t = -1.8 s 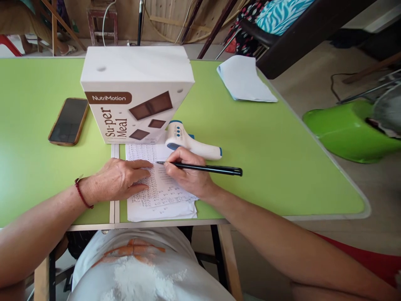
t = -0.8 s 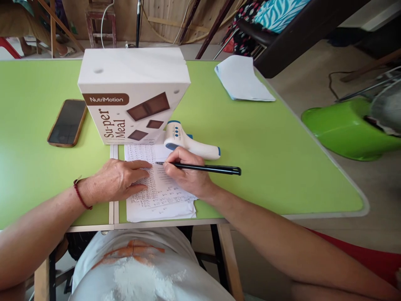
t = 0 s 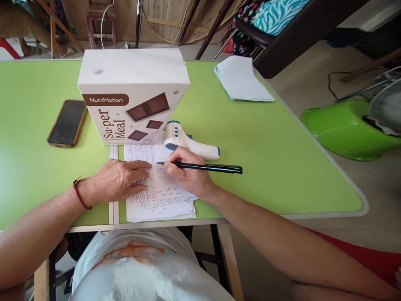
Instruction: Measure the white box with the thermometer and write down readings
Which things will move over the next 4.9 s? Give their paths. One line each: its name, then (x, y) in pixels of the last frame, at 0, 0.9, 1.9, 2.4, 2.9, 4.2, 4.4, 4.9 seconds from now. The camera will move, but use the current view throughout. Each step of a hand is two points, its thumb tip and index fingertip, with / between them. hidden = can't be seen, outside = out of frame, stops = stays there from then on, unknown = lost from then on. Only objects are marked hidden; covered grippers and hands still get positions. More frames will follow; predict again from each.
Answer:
white NutriMotion box: (133, 105) (133, 105) (129, 106) (135, 100) (142, 111) stops
white and blue infrared thermometer: (186, 142) (186, 142) (183, 142) (208, 126) (171, 166) (164, 164) (162, 165) (161, 166)
black pen: (200, 166) (207, 169) (143, 184) stops
left hand: (145, 184)/(146, 178) (145, 184)/(144, 180) (125, 141)/(109, 106) (128, 138)/(106, 109) (134, 139)/(119, 127) (134, 151)/(124, 135) stops
right hand: (167, 163)/(171, 167) (170, 163)/(175, 167) (182, 152)/(180, 145) (192, 142)/(199, 130) (154, 181)/(156, 169) (143, 176)/(154, 179) (143, 176)/(158, 179) (142, 179)/(153, 178)

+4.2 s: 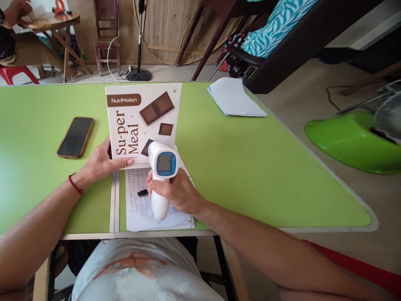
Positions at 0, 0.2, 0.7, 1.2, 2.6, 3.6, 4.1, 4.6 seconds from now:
white and blue infrared thermometer: (162, 174) (160, 175) (160, 176) (160, 176) (181, 154) stops
black pen: (144, 192) (144, 192) (144, 192) (144, 192) (144, 192) (195, 178) (197, 179) (191, 180)
left hand: (136, 162)/(127, 147) (136, 163)/(128, 146) (136, 162)/(128, 147) (136, 162)/(128, 144) (124, 154)/(111, 134) (140, 197)/(147, 181) unknown
right hand: (144, 185)/(153, 188) (143, 185)/(158, 188) (142, 188)/(153, 187) (143, 187)/(153, 186) (176, 176)/(174, 177) (164, 174)/(167, 173) (164, 177)/(169, 181) (161, 177)/(166, 181)

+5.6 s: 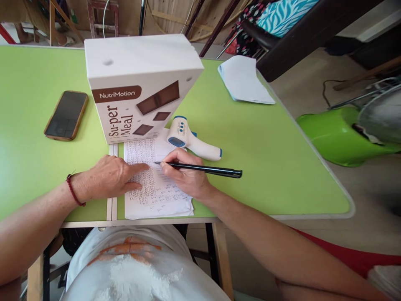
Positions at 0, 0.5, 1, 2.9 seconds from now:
black pen: (199, 168) (200, 169) (200, 169) (197, 179)
right hand: (162, 165)/(167, 169) (162, 164)/(167, 169) (163, 163)/(168, 169) (172, 158)/(170, 157)

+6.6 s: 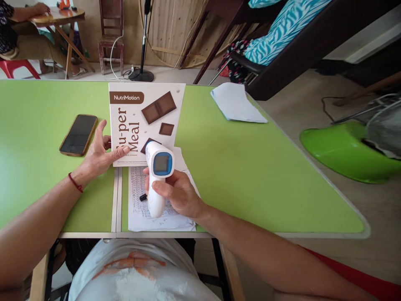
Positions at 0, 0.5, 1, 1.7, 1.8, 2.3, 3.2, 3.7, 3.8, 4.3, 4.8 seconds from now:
white NutriMotion box: hidden (133, 114) (141, 120) (141, 124) stops
white and blue infrared thermometer: (159, 175) (194, 146) (186, 152) (187, 155) stops
black pen: (144, 197) (144, 197) (144, 197) (168, 172) (251, 174) (201, 182) (197, 186) stops
right hand: (147, 182)/(152, 185) (187, 158)/(190, 149) (182, 162)/(185, 154) (180, 177)/(180, 181) (188, 170)/(191, 172) (168, 179)/(172, 183) stops

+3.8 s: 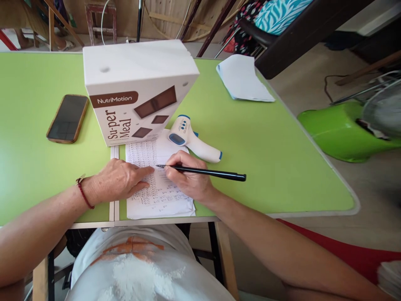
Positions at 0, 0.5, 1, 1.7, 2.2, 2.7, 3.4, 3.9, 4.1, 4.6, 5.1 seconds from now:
white NutriMotion box: (138, 103) (138, 103) (138, 103) (138, 103) (138, 103) (138, 103) (138, 103) (131, 104) (131, 104) (139, 116) (147, 121)
white and blue infrared thermometer: (190, 140) (190, 140) (190, 140) (190, 140) (190, 140) (190, 140) (190, 140) (190, 140) (189, 134) hidden (181, 143)
black pen: (202, 171) (204, 170) (203, 172) (203, 171) (204, 170) (216, 177) (162, 170) stops
left hand: (144, 183)/(146, 173) (143, 182)/(146, 173) (144, 183)/(146, 173) (143, 183)/(145, 174) (143, 183)/(147, 172) (143, 183)/(146, 172) (103, 116)/(83, 112) (125, 134)/(90, 91) (124, 134)/(92, 90) (126, 134)/(103, 107) (129, 139)/(106, 104)
right hand: (165, 167)/(171, 171) (168, 166)/(172, 172) (167, 167)/(172, 172) (168, 166)/(173, 171) (169, 166)/(174, 171) (177, 161)/(178, 165) (185, 164)/(180, 170) (186, 145)/(191, 134) (183, 148)/(189, 148) (187, 152)/(176, 142) (155, 160)/(155, 157)

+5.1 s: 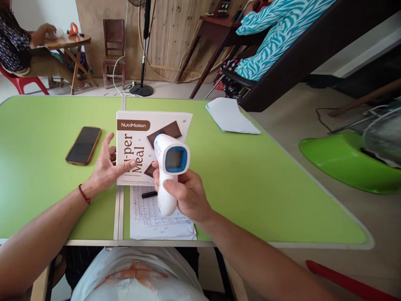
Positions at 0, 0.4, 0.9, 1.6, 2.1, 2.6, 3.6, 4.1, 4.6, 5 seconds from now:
white NutriMotion box: (151, 149) (151, 149) (151, 149) (150, 148) (150, 147) (140, 136) (145, 138) stops
white and blue infrared thermometer: (170, 170) (167, 169) (166, 169) (165, 169) (165, 169) (199, 157) (184, 164) stops
black pen: (151, 194) (151, 194) (151, 194) (151, 194) (151, 194) (151, 194) (166, 190) (224, 188) (206, 170) (188, 169)
stack of written record sheets: (162, 208) (162, 208) (162, 208) (162, 208) (162, 208) (162, 208) (162, 208) (164, 199) (159, 184) (159, 186)
left hand: (136, 163)/(119, 134) (137, 164)/(121, 135) (138, 164)/(121, 134) (140, 164)/(130, 149) (139, 169)/(129, 149) (132, 160)/(117, 135) (135, 166)/(112, 141) (160, 243)/(171, 203) (156, 214)/(164, 187) (162, 220)/(163, 194)
right hand: (158, 181)/(158, 179) (155, 181)/(154, 178) (155, 180)/(155, 181) (154, 182)/(153, 181) (153, 182)/(154, 180) (193, 169)/(194, 156) (180, 185)/(174, 185) (192, 180)/(195, 179) (178, 168)/(178, 166) (167, 170)/(167, 168)

